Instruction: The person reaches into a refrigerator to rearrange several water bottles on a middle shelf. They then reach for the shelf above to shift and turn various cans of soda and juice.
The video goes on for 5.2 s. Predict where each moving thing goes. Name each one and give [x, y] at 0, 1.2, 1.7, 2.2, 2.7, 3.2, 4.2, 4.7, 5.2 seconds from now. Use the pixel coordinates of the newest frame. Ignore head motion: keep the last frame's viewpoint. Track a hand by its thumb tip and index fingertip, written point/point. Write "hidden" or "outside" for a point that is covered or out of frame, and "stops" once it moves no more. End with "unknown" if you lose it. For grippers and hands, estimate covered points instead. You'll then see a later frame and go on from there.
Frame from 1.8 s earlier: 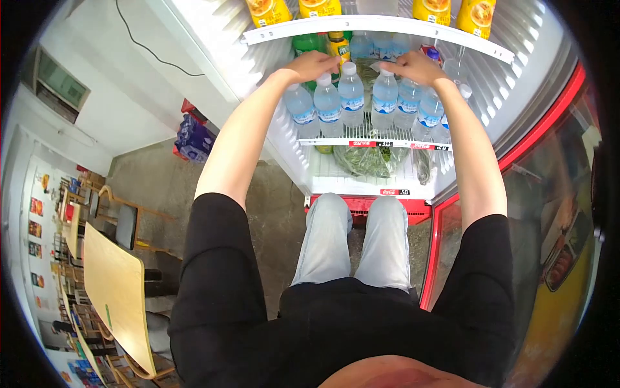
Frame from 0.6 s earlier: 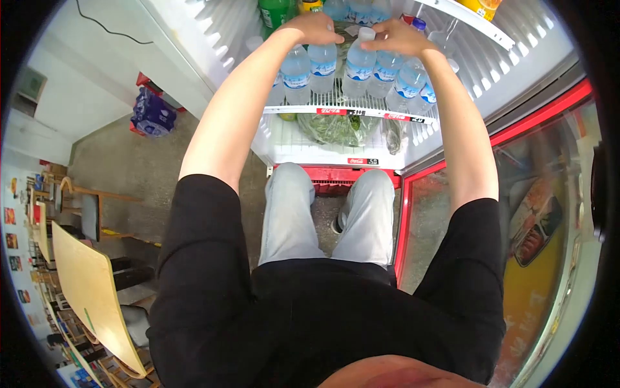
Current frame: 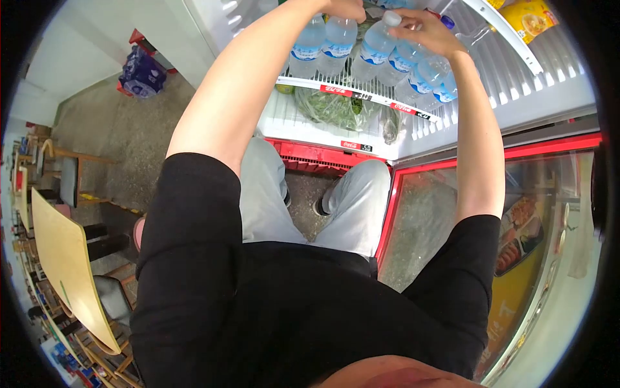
left hand: [354, 19]/[345, 17] [363, 25]/[354, 23] [366, 24]/[353, 23] [366, 23]/[353, 23] [367, 25]/[356, 23] [368, 23]/[354, 23] [388, 16]/[366, 24] [387, 19]/[363, 27] [387, 18]/[362, 26]
right hand: [392, 33]/[390, 15] [394, 34]/[400, 31] [394, 30]/[399, 30] [394, 31]/[396, 28] [394, 31]/[395, 26] [394, 36]/[395, 28] [398, 27]/[399, 26] [396, 35]/[402, 31] [397, 37]/[396, 27]

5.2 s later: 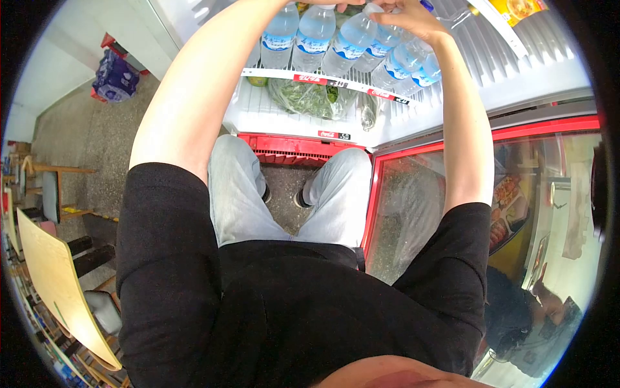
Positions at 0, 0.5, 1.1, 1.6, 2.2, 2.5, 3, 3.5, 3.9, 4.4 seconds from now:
left hand: [363, 2]/[335, 11] [371, 3]/[334, 12] [368, 10]/[349, 4] [366, 12]/[357, 3] [354, 19]/[341, 8] [343, 19]/[339, 9] [339, 20]/[338, 14] stops
right hand: [373, 21]/[372, 11] [379, 8]/[371, 6] [380, 10]/[383, 11] [381, 10]/[385, 15] [378, 14]/[382, 18] [376, 6]/[382, 18] [369, 13]/[371, 7] [367, 15]/outside [367, 14]/[367, 4] [368, 17]/[367, 5]

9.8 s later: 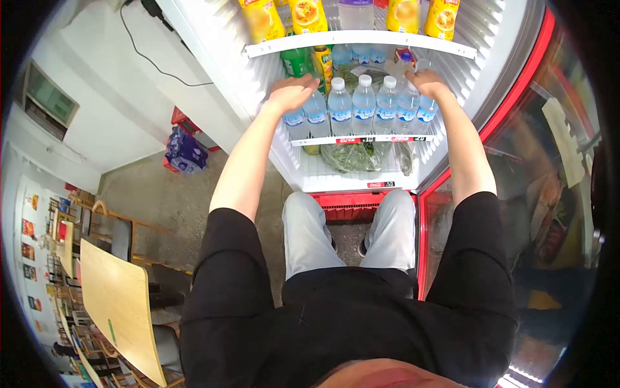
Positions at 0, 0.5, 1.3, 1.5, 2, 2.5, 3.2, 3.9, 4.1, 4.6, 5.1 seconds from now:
left hand: [317, 82]/[309, 78] [322, 86]/[316, 76] [321, 84]/[310, 79] [321, 85]/[308, 80] [320, 83]/[308, 78] [320, 84]/[308, 78] [314, 76]/[308, 77] [318, 70]/[315, 72] [322, 42]/[320, 61] outside/[284, 38] [303, 1]/[318, 1]
right hand: [406, 73]/[413, 80] [408, 73]/[412, 76] [407, 73]/[412, 81] [407, 69]/[414, 73] [413, 64]/[420, 67] [416, 75]/[419, 84] [415, 73]/[417, 79] [382, 94]/[388, 103] [371, 78]/[381, 95] [398, 2]/[403, 27] outside

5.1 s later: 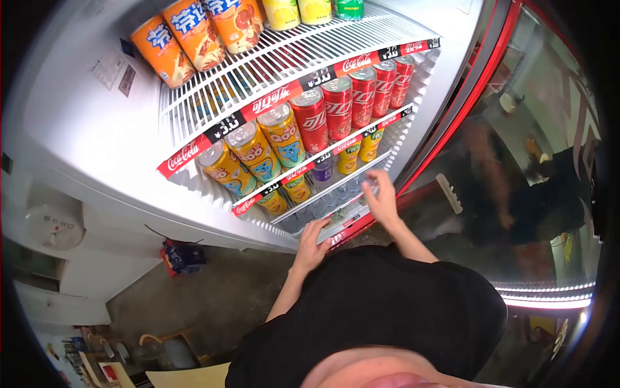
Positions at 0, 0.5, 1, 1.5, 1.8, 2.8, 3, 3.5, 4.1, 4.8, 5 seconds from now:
red Coca-Cola can: [383, 90] [383, 90] [380, 86] hidden hidden hidden hidden [363, 69] hidden hidden hidden
left hand: [332, 238]/[327, 221] [331, 229]/[315, 204] [330, 227]/[310, 203] [304, 203]/[290, 184] [281, 192]/[259, 174] [273, 202]/[238, 194] [263, 185]/[220, 181] [256, 157]/[226, 143] [262, 164]/[230, 152] stops
right hand: [366, 184]/[370, 174] [409, 82]/[419, 67] [389, 55]/[386, 53] [370, 61]/[367, 49] [366, 65]/[365, 54] [369, 54]/[364, 42] [369, 50]/[365, 38] [372, 54]/[369, 42] [366, 62]/[365, 54] [365, 58]/[369, 52] [369, 57]/[371, 52]

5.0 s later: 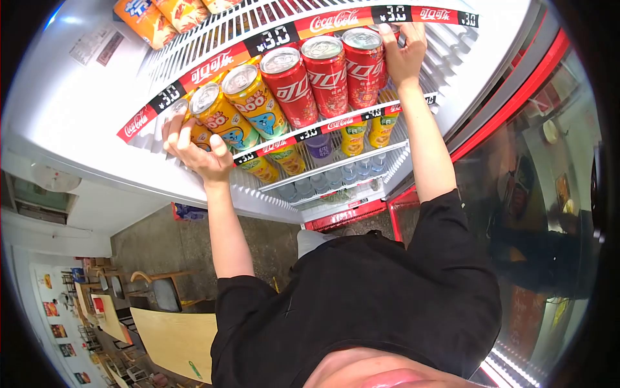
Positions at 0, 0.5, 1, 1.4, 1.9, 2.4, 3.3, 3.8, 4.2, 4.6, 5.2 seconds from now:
red Coca-Cola can: [326, 78] [326, 78] [326, 78] [326, 78] [326, 78] [326, 78] [326, 78] [326, 78] [326, 78] [351, 69] [375, 57]
red Coca-Cola can: [363, 69] [363, 69] [363, 69] [363, 69] [363, 69] [363, 69] [359, 68] [356, 40] [350, 48] hidden hidden
red Coca-Cola can: hidden [388, 61] [385, 65] [389, 63] [403, 59] [404, 59] [395, 49] stops
right hand: [381, 24]/[385, 19] [381, 29]/[383, 22] [382, 26]/[386, 26] [379, 31]/[389, 28] [399, 32]/[417, 23] [405, 27]/[417, 21] [365, 61]/[367, 29] [351, 34]/[360, 17] [322, 72]/[336, 38] [340, 65]/[352, 33] [309, 50]/[326, 27]

